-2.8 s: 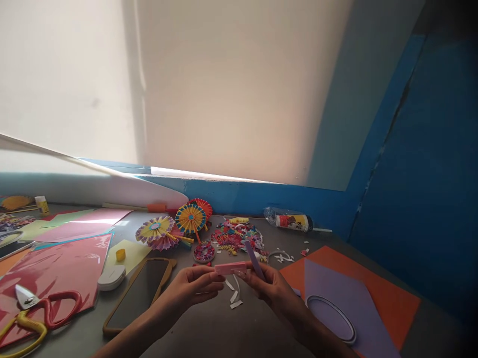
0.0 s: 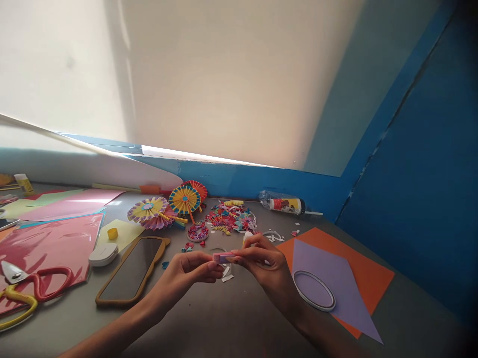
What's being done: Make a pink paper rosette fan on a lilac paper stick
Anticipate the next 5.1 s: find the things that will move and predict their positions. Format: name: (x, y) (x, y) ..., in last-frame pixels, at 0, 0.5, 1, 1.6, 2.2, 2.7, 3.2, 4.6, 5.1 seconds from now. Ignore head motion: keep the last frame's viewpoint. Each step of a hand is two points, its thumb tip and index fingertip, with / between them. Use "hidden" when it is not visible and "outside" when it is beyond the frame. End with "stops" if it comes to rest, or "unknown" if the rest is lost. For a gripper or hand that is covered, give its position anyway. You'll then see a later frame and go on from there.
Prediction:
pink pleated paper fan: (223, 258) (227, 258) (226, 254) (208, 244) (200, 234) (216, 257) (216, 258) (212, 256) (212, 255)
lilac paper stick: (229, 259) (240, 259) (242, 259) (225, 259) (210, 260) (213, 285) (217, 285) (226, 286) (229, 283)
lilac paper stick: (284, 268) (284, 268) (284, 268) (284, 268) (284, 268) (271, 238) (224, 254) (218, 263) (217, 264)
left hand: (218, 262)/(224, 266) (216, 263)/(220, 264) (215, 260)/(223, 251) (205, 245)/(213, 240) (193, 232)/(203, 225) (213, 252)/(219, 246) (216, 256)/(221, 253) (218, 261)/(224, 253) (218, 264)/(221, 262)
right hand: (237, 256)/(232, 252) (235, 261)/(238, 259) (239, 259)/(240, 261) (219, 276)/(214, 253) (259, 247)/(258, 248) (272, 242)/(267, 241) (234, 260)/(225, 254) (227, 269)/(220, 260) (225, 268)/(221, 262)

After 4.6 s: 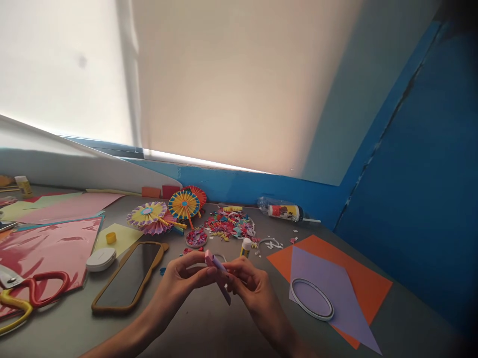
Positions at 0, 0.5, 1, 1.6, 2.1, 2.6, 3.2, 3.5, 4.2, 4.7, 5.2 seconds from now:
pink pleated paper fan: (211, 263) (211, 261) (211, 265) (212, 271) (215, 274) (215, 281) (218, 281) (216, 273) (211, 274) (214, 265) (222, 254)
lilac paper stick: (225, 292) (228, 290) hidden hidden hidden hidden hidden hidden hidden hidden (210, 255)
lilac paper stick: (220, 267) (219, 268) (224, 271) (226, 279) (228, 282) (225, 285) (227, 283) (229, 281) (231, 282) (235, 275) (251, 251)
left hand: (217, 267)/(223, 260) (217, 270)/(220, 268) (218, 267)/(222, 258) (219, 276)/(225, 262) (222, 284)/(222, 267) (221, 285)/(222, 280) (223, 285)/(225, 280) (218, 276)/(219, 278) (216, 272)/(210, 254) (220, 274)/(217, 255) (212, 265)/(214, 254)
right hand: (225, 275)/(219, 266) (224, 274)/(219, 269) (218, 276)/(229, 264) (220, 280)/(223, 276) (220, 280)/(225, 283) (220, 282)/(220, 285) (221, 281)/(221, 284) (218, 281)/(216, 281) (220, 280)/(217, 282) (222, 275)/(226, 275) (254, 251)/(253, 249)

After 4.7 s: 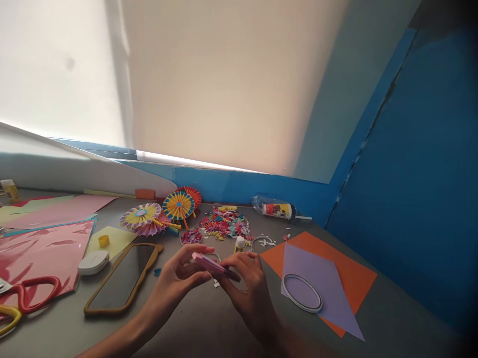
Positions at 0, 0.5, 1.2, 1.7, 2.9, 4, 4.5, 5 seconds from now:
pink pleated paper fan: (207, 264) (215, 253) (238, 253) (236, 249) (226, 264) (226, 258) (230, 264) (227, 249)
lilac paper stick: hidden (203, 254) (217, 261) (208, 267) (207, 262) (206, 258) (208, 258) (208, 262)
lilac paper stick: (222, 270) (240, 246) (213, 302) (209, 276) (207, 264) (206, 260) (208, 260) (208, 264)
left hand: (212, 272)/(209, 253) (205, 264)/(207, 253) (211, 267)/(211, 272) (214, 290)/(221, 288) (197, 265)/(195, 274) (196, 262)/(194, 272) (197, 262)/(188, 281) (196, 267)/(198, 267)
right hand: (215, 273)/(219, 272) (245, 249)/(245, 246) (232, 308)/(212, 295) (223, 303)/(209, 295) (245, 256)/(233, 256) (251, 261)/(233, 259) (251, 272)/(235, 266) (239, 265)/(235, 263)

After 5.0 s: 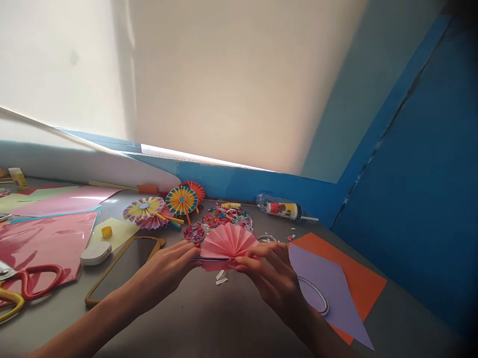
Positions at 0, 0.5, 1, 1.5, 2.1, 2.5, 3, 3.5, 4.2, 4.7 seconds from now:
pink pleated paper fan: (231, 247) (232, 255) (232, 255) (232, 258) (237, 255) (235, 249) (239, 249) (242, 254) (238, 266) (228, 298)
lilac paper stick: (211, 260) (214, 269) (215, 270) (214, 270) (209, 261) (209, 257) (212, 261) (215, 268) (205, 253) (200, 262)
lilac paper stick: (211, 262) (214, 271) (215, 272) (214, 272) (209, 263) (209, 259) (212, 263) (215, 270) (206, 256) (208, 258)
left hand: (198, 263)/(200, 264) (199, 271)/(205, 272) (196, 271)/(205, 275) (197, 270)/(205, 274) (199, 266)/(207, 259) (197, 261)/(204, 259) (197, 263)/(204, 262) (201, 272)/(208, 269) (201, 255)/(204, 252) (201, 249)/(205, 238)
right hand: (244, 264)/(239, 262) (241, 268)/(237, 267) (240, 268)/(238, 267) (242, 270)/(236, 269) (247, 262)/(241, 262) (247, 258)/(244, 258) (254, 259)/(251, 263) (255, 264)/(248, 268) (254, 258)/(244, 257) (234, 290)/(222, 258)

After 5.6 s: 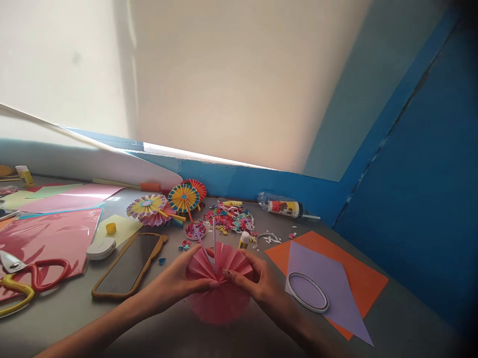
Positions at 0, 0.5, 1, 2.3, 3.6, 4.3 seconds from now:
pink pleated paper fan: (219, 284) (205, 311) (196, 314) (195, 319) stops
lilac paper stick: (205, 251) (217, 262) (205, 266) hidden hidden hidden
lilac paper stick: (217, 249) (228, 271) (221, 272) (218, 272) hidden hidden
thin white tape roll: (308, 291) (308, 291) (307, 286) (198, 258) (188, 256) (234, 260)
left hand: (218, 281)/(216, 257) (209, 297)/(214, 265) (205, 277)/(212, 250) (213, 281)/(215, 273) (204, 263)/(197, 276) (223, 283)/(236, 282)
right hand: (228, 273)/(223, 261) (258, 237)/(253, 236) (308, 290)/(305, 287) (219, 257)/(215, 260) (223, 265)/(212, 266) (253, 247)/(279, 210)

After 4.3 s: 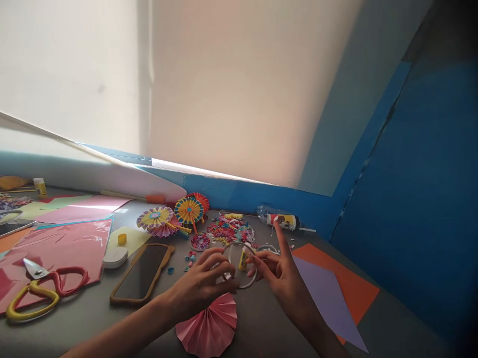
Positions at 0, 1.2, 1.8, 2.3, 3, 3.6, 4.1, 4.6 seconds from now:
pink pleated paper fan: (207, 322) (211, 287) (225, 297) (226, 293) (227, 297) (222, 295) (223, 293) (222, 290)
lilac paper stick: hidden (221, 241) (231, 265) (232, 263) (233, 266) (230, 268) (234, 267) (235, 271)
lilac paper stick: hidden (212, 275) (245, 296) (252, 313) (252, 308) (241, 316) (240, 314) (238, 312)
thin white tape roll: (241, 265) (296, 295) stops
left hand: (231, 286)/(242, 286) (219, 252)/(225, 250) (225, 285)/(230, 258) (229, 296)/(237, 274) (228, 295)/(234, 276) (225, 293)/(230, 276) (225, 294)/(236, 276) (223, 296)/(239, 275)
right hand: (256, 254)/(277, 222) (226, 249)/(226, 240) (245, 248)/(255, 233) (237, 284)/(240, 268) (233, 300)/(236, 280) (240, 313)/(232, 295) (245, 268)/(238, 269) (246, 264)/(242, 263)

